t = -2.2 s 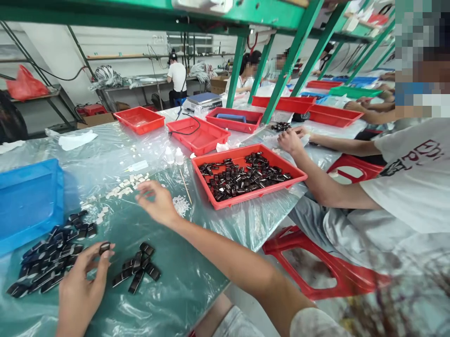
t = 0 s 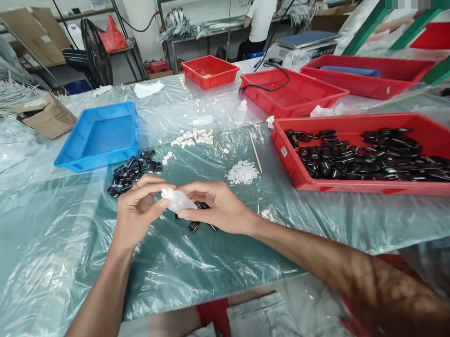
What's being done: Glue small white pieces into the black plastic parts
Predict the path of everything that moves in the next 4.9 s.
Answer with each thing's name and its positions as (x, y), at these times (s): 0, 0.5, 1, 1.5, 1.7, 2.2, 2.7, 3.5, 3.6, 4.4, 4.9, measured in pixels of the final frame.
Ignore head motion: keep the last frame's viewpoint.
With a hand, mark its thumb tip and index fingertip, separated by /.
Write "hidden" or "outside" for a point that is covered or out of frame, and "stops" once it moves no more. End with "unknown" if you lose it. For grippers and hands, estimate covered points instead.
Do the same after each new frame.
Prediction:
black plastic part: hidden hidden hidden hidden hidden (175, 215) (175, 199) (178, 180) (172, 181) (172, 189) (177, 191)
translucent glue bottle: (179, 200) (189, 196) (195, 207) (205, 216) (219, 172) (217, 172) (217, 174) (214, 170) (210, 172) (206, 181) (207, 187)
left hand: (171, 198)/(173, 188) (172, 195)/(173, 184) (176, 207)/(182, 196) (183, 214)/(190, 197) (186, 198)/(189, 180) (185, 218)/(180, 216) (180, 202)/(181, 200) (184, 183)/(182, 176) (177, 182)/(176, 174) (178, 192)/(180, 185) (179, 192)/(182, 188)
right hand: (177, 221)/(171, 200) (175, 212)/(168, 193) (179, 217)/(181, 219) (188, 222)/(184, 223) (204, 167)/(200, 167) (212, 177)/(211, 164) (207, 182)/(202, 169) (206, 184)/(205, 169) (204, 185)/(205, 170) (204, 193)/(202, 176) (208, 198)/(202, 185)

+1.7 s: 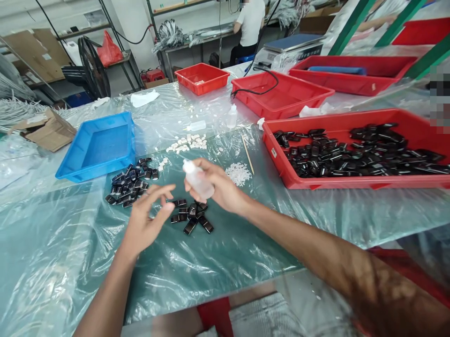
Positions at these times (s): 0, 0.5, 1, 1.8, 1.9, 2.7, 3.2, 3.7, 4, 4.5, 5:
black plastic part: hidden (170, 221) (168, 205) (170, 187) (165, 188) (164, 196) (168, 198) (170, 199) stops
translucent glue bottle: (199, 181) (201, 179) (199, 182) (196, 178) (194, 180) (191, 188) (192, 194) (193, 195) (193, 198) (194, 201) (196, 202)
left hand: (176, 205)/(180, 187) (180, 223)/(175, 221) (173, 208)/(175, 206) (175, 190)/(175, 183) (169, 189)/(168, 181) (169, 199)/(170, 193) (171, 199)/(173, 195) (171, 198)/(175, 197) (172, 200)/(175, 197) stops
right hand: (189, 175)/(189, 175) (200, 183)/(199, 171) (194, 189)/(191, 176) (194, 191)/(194, 176) (193, 191)/(194, 177) (193, 199)/(190, 183) (197, 203)/(187, 192) (197, 204)/(187, 194) (198, 205)/(186, 198) (199, 206)/(186, 202) (201, 207)/(187, 205)

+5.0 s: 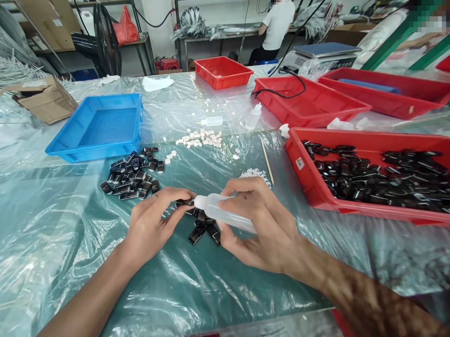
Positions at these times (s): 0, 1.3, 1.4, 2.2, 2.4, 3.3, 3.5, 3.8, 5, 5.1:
translucent glue bottle: (225, 212) (225, 214) (225, 214) (239, 192) (237, 198) (229, 216) (232, 218) (233, 218) (233, 224) (233, 223)
left hand: (189, 201)/(194, 200) (188, 204)/(195, 201) (188, 204)/(195, 201) (189, 200)/(193, 191) (190, 201)/(191, 196) (190, 207)/(193, 205) (190, 207)/(193, 207) stops
right hand: (224, 216)/(211, 213) (222, 219)/(213, 213) (224, 219)/(215, 214) (227, 205)/(236, 188) (225, 211)/(233, 192) (224, 225)/(218, 220) (225, 226)/(220, 221) (225, 228)/(221, 221) (229, 230)/(220, 233) (229, 230)/(219, 231)

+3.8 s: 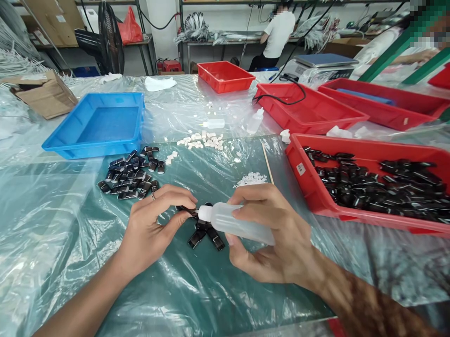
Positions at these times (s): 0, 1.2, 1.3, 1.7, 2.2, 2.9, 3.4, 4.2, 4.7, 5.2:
black plastic part: (187, 210) (187, 210) (186, 210) (187, 209) (185, 209) (179, 198) (178, 198) (187, 217) (182, 220) (169, 209)
translucent glue bottle: (237, 222) (236, 228) (236, 227) (238, 222) (214, 178) (212, 183) stops
small white piece: hidden hidden hidden hidden hidden (219, 141) (216, 167) (197, 214) hidden hidden
left hand: (194, 210)/(198, 211) (195, 210)/(199, 211) (194, 211)/(198, 211) (195, 210)/(198, 210) (192, 207)/(195, 207) (184, 199)/(186, 199) (183, 202)/(184, 201) (194, 218)/(193, 218) (189, 221)/(185, 217) (183, 195)/(177, 200)
right hand: (230, 232)/(229, 225) (234, 235)/(226, 238) (234, 235)/(225, 235) (234, 229)/(229, 224) (217, 186)/(217, 170) (204, 129)/(207, 127) (213, 170)/(216, 171) (203, 217)/(194, 218) (203, 240)/(185, 209) (258, 174)/(252, 181)

